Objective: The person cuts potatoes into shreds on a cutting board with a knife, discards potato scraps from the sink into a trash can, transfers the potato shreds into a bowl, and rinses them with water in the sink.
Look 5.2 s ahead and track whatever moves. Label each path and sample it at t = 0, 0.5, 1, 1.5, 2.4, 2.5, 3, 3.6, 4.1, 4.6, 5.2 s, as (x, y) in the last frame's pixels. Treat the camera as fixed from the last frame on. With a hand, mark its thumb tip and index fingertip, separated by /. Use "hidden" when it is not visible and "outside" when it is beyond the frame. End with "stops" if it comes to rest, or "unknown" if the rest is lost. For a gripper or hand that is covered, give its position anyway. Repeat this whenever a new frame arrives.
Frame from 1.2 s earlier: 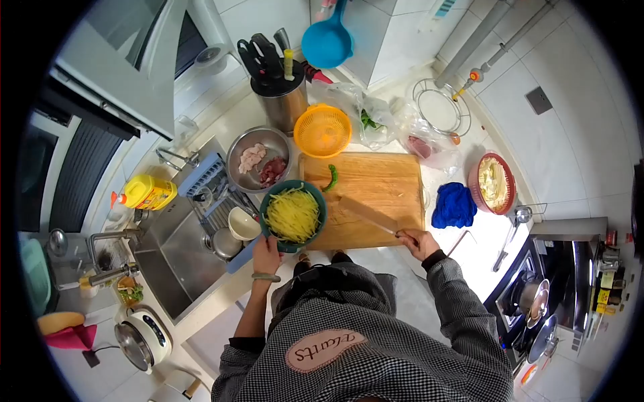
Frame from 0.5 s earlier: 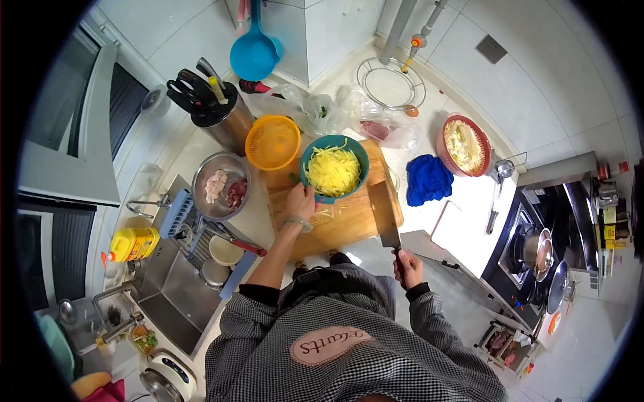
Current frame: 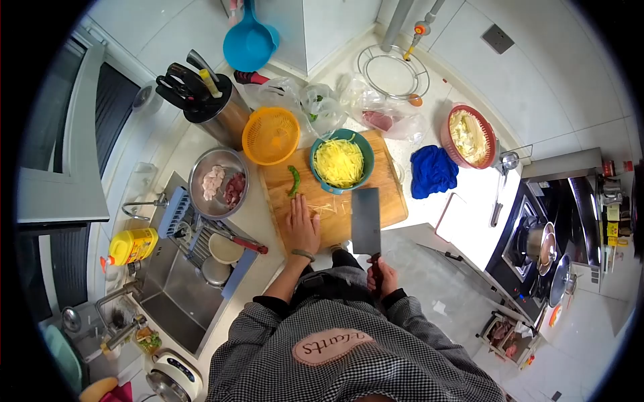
teal bowl of potato shreds: (341, 161) (341, 161) (341, 161) (341, 161) (306, 196) (291, 213) (240, 270) (173, 327) (172, 311) (164, 317) (163, 318)
cleaver with dark handle: (367, 228) (341, 230) (324, 226) (379, 187) (383, 174) stops
left hand: (315, 214)/(302, 198) (331, 224)/(318, 202) (330, 231)/(312, 204) (368, 182)/(356, 154) (285, 222)/(286, 219) (273, 239)/(276, 236) (238, 299)/(239, 291) (179, 337)/(178, 330) (147, 295)/(138, 286) (164, 325)/(161, 321) (182, 312)/(173, 303)
right hand: (382, 258)/(368, 262) (355, 259)/(341, 264) (345, 263)/(332, 269) (393, 226)/(378, 231) (368, 210)/(362, 193) (360, 205)/(347, 190) (354, 205)/(347, 197) (185, 314)/(178, 298) (186, 307)/(183, 295) (174, 310)/(170, 298) (178, 317)/(175, 305)

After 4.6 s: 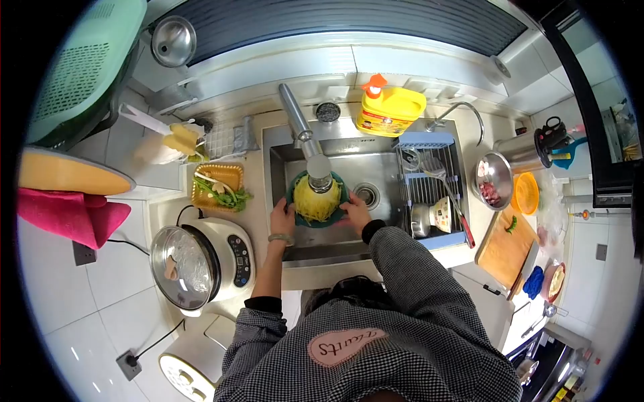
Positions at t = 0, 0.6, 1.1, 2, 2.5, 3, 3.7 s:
left hand: (294, 204)/(289, 194) (328, 211)/(326, 193) (323, 211)/(327, 202) (313, 186)/(312, 185) (298, 199)/(298, 187) (295, 205)/(295, 194) (298, 183)/(296, 179)

